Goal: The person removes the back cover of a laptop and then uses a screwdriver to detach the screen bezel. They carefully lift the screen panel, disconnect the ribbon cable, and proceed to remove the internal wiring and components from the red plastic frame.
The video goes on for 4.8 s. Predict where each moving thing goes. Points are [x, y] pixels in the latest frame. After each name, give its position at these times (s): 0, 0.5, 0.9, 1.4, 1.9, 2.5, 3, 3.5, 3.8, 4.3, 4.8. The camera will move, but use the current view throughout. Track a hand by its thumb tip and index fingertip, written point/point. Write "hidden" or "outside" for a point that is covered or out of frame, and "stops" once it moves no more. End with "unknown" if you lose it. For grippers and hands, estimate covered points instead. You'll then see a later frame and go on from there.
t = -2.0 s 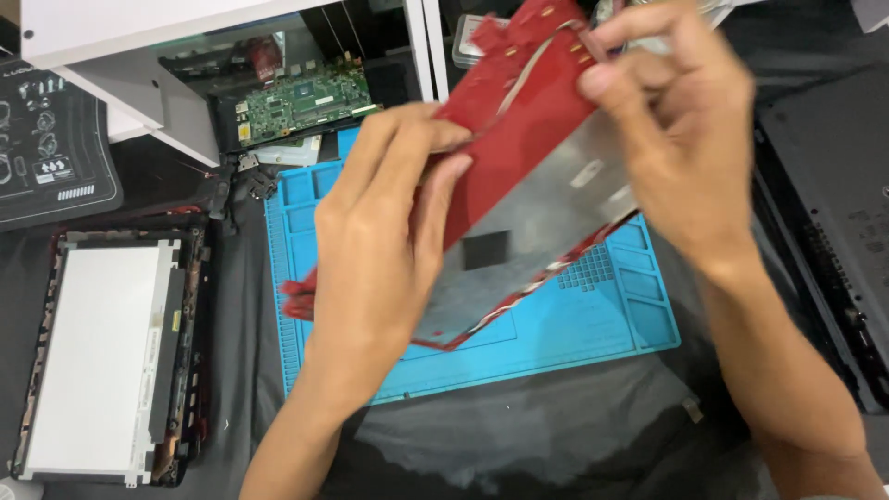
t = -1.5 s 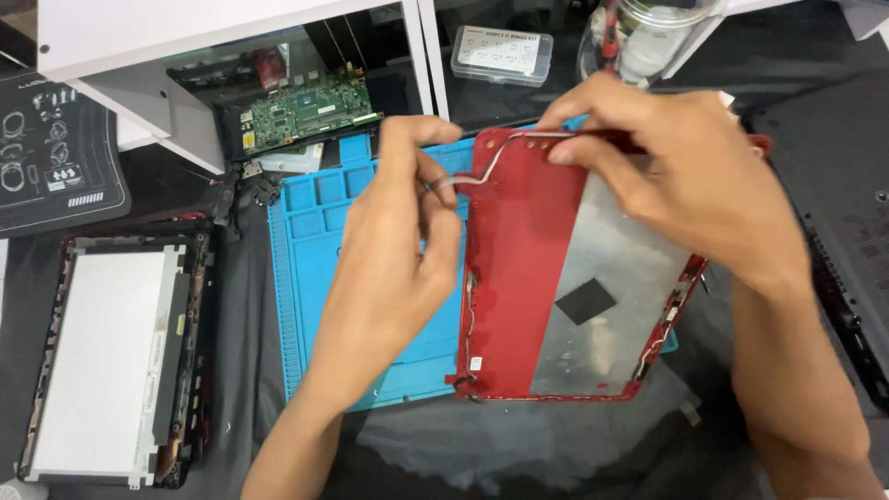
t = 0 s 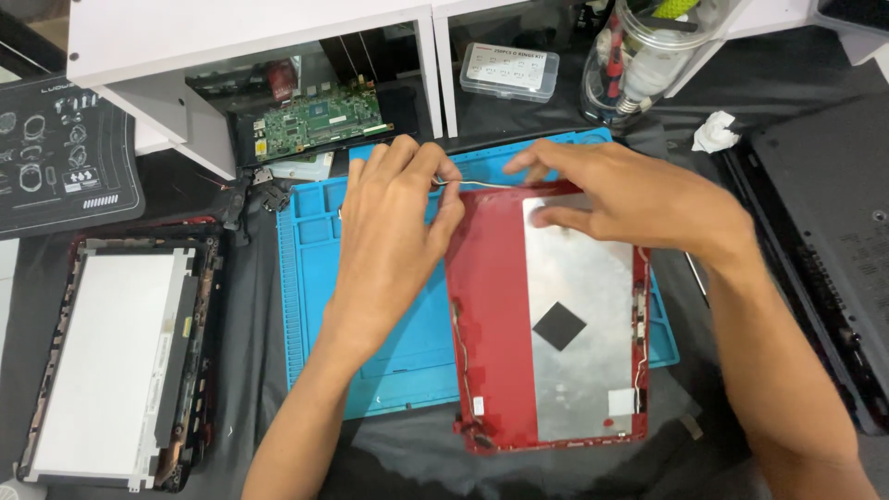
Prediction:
red laptop screen cover: [549, 319] [539, 310] [517, 296] [515, 298] [514, 297] [514, 294] [509, 297] [511, 297] [514, 293] [523, 335] [587, 257]
thin white antenna cable: [465, 183] [479, 192] [463, 177] [455, 180] [426, 192] [429, 180] [464, 175] [468, 177] [419, 274] [420, 309] [433, 297]
left hand: [453, 196]/[447, 184] [475, 220]/[473, 192] [446, 185]/[433, 185] [428, 192]/[422, 193] [406, 206]/[388, 177] [394, 190]/[396, 178] [429, 208]/[442, 183] [426, 206]/[438, 177] [475, 202]/[441, 186] [493, 220]/[499, 230] [449, 198]/[475, 193]
right hand: [539, 216]/[516, 166] [528, 213]/[504, 153] [534, 188]/[536, 154] [527, 188]/[529, 154] [527, 187]/[529, 157] [525, 184]/[527, 153] [522, 187]/[525, 154] [522, 187]/[527, 154] [537, 171]/[530, 151] [521, 206]/[496, 186] [817, 77]/[818, 51]

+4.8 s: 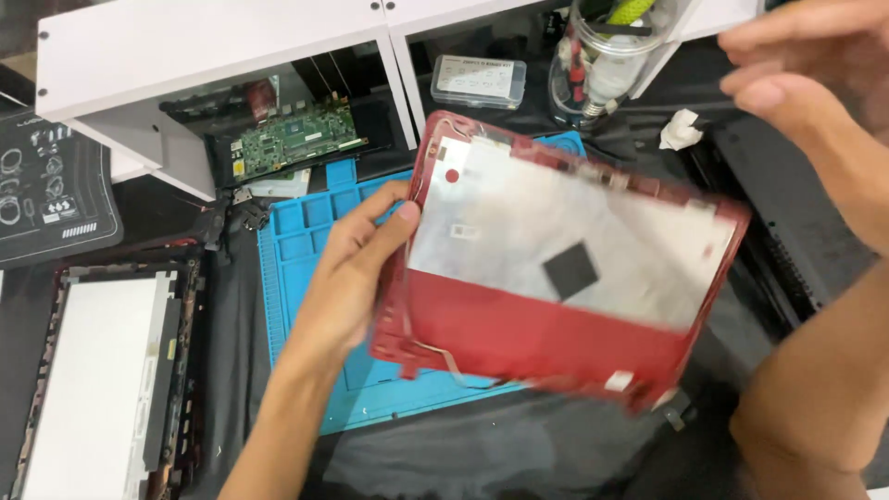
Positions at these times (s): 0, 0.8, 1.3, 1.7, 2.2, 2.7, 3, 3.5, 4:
red laptop screen cover: [556, 264] [552, 163] [564, 165] [582, 166] [585, 174] [597, 181] [600, 199] [606, 219] [606, 230]
thin white antenna cable: [407, 312] [451, 270] [465, 260] [464, 237] [468, 248] [476, 232] [482, 219] stops
left hand: [417, 214]/[443, 206] [415, 227]/[421, 198] [414, 232]/[426, 198] [422, 233]/[436, 202] [430, 238]/[443, 203] [439, 237]/[452, 209] [452, 241]/[466, 219] [459, 247]/[477, 224] [459, 245]/[476, 229]
right hand: [755, 80]/[754, 55] [465, 293]/[461, 252] [461, 272]/[466, 244] [466, 247]/[472, 225] [461, 252]/[467, 229] [466, 242]/[478, 221] [490, 233]/[494, 213] [478, 222]/[485, 204] [481, 222]/[485, 207]

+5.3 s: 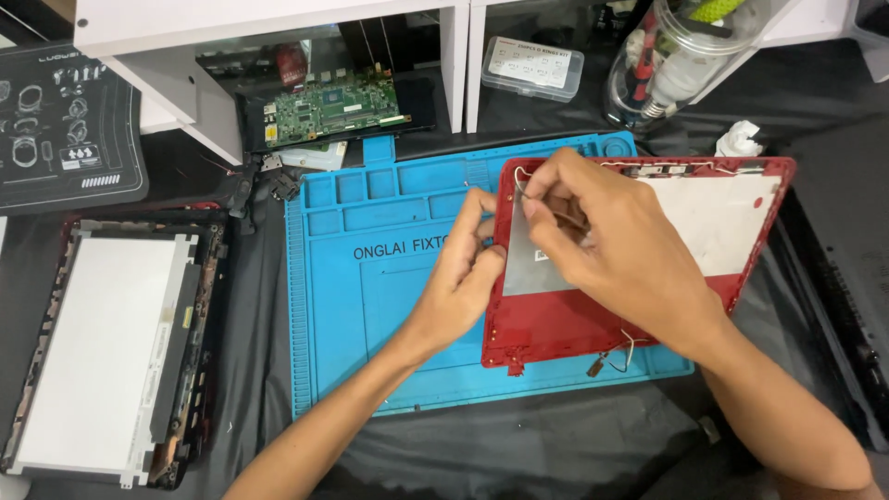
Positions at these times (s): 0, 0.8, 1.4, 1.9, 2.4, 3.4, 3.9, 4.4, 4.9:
red laptop screen cover: [632, 261] [606, 279] [610, 276] [609, 278] [605, 278] [563, 278] [553, 279] [545, 279] [545, 282]
thin white antenna cable: [531, 192] [500, 228] [502, 280] [497, 274] [491, 270] [489, 196] [480, 199] stops
left hand: [501, 249]/[510, 220] [485, 238]/[513, 187] [485, 235]/[514, 182] [481, 241]/[512, 185] [476, 244]/[505, 196] [459, 211]/[453, 198] [460, 218]/[465, 198] [455, 222]/[460, 199] [458, 235]/[460, 217]
right hand: [530, 217]/[541, 200] [514, 251]/[524, 239] [592, 203]/[595, 184] [536, 226]/[538, 205] [549, 245]/[544, 189] [571, 207]/[557, 172] [550, 213]/[545, 181] [538, 218]/[538, 179] [536, 221]/[537, 183]

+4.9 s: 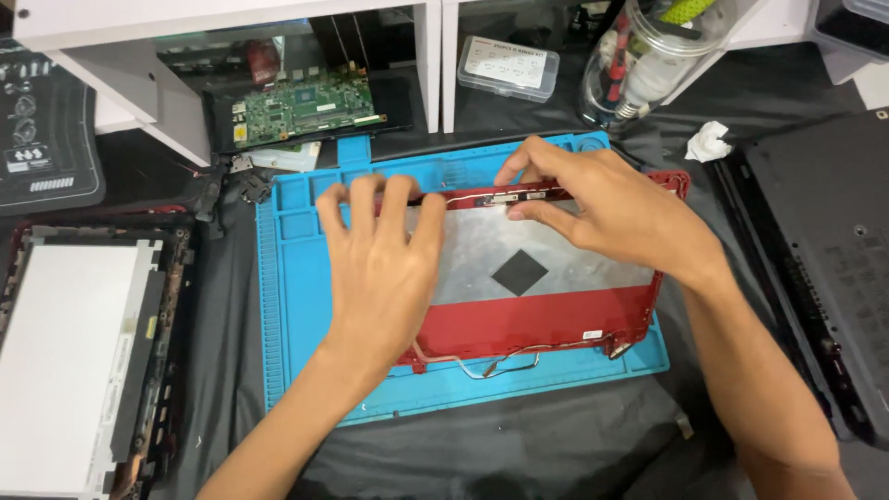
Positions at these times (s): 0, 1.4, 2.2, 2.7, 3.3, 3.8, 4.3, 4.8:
thin white antenna cable: [458, 197] [491, 203] [481, 207] [479, 202] [488, 206] [499, 206] stops
left hand: [432, 230]/[434, 211] [479, 232]/[483, 212] [478, 240]/[488, 211] [462, 227]/[463, 204] [461, 229]/[465, 206] [466, 254]/[484, 206] [481, 223]/[480, 211] [486, 226]/[485, 213]
right hand: [510, 215]/[510, 178] [533, 221]/[530, 205] [531, 218]/[527, 204] [531, 215]/[526, 204] [531, 220]/[527, 204] [530, 222]/[533, 202] [538, 223]/[545, 190] [545, 222]/[535, 203]

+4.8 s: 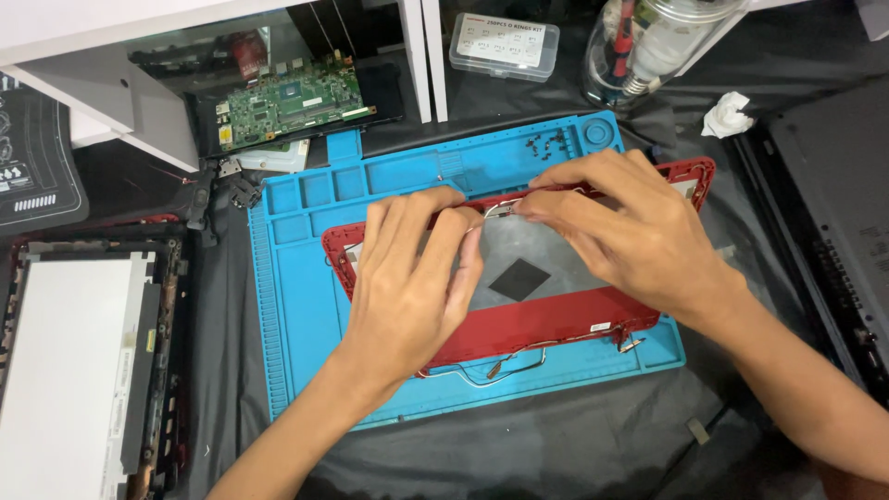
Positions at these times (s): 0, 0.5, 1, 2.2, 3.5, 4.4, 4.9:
thin white antenna cable: [489, 212] [485, 218] [484, 229] [495, 218] [480, 210] [518, 203] [516, 206]
left hand: [477, 235]/[474, 223] [478, 236]/[475, 218] [492, 240]/[484, 224] [487, 237]/[479, 224] [469, 237]/[460, 213] [506, 222]/[505, 204] [507, 225]/[510, 211]
right hand: [542, 227]/[529, 207] [548, 221]/[528, 208] [548, 222]/[527, 208] [556, 210]/[555, 200] [558, 214]/[555, 203] [550, 216]/[552, 205] [572, 216]/[581, 162]

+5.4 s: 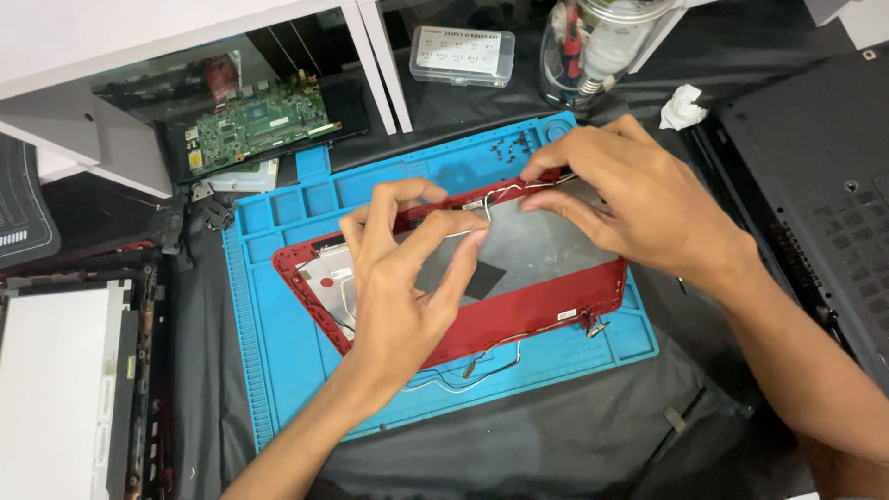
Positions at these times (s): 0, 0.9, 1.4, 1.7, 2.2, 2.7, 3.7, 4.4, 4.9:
red laptop screen cover: [469, 272] [465, 271] [474, 265] [470, 268] [476, 268] [474, 270] [443, 303] [456, 340] [441, 346]
thin white antenna cable: [486, 222] [473, 204] [484, 195] [485, 193] [509, 216] [513, 214] [444, 223] [449, 196] [432, 233]
left hand: [477, 244]/[478, 227] [476, 236]/[459, 209] [452, 224]/[460, 198] [465, 205]/[461, 194] [476, 223]/[485, 206] [479, 228]/[485, 215] [364, 336]/[381, 331] [369, 182]/[408, 131] [394, 191]/[400, 129]
right hand: [531, 209]/[540, 173] [518, 215]/[524, 174] [536, 206]/[539, 159] [540, 202]/[541, 149] [541, 202]/[551, 162] [555, 197]/[558, 173] [548, 167]/[541, 152] [503, 225]/[509, 194] [490, 274]/[478, 289]

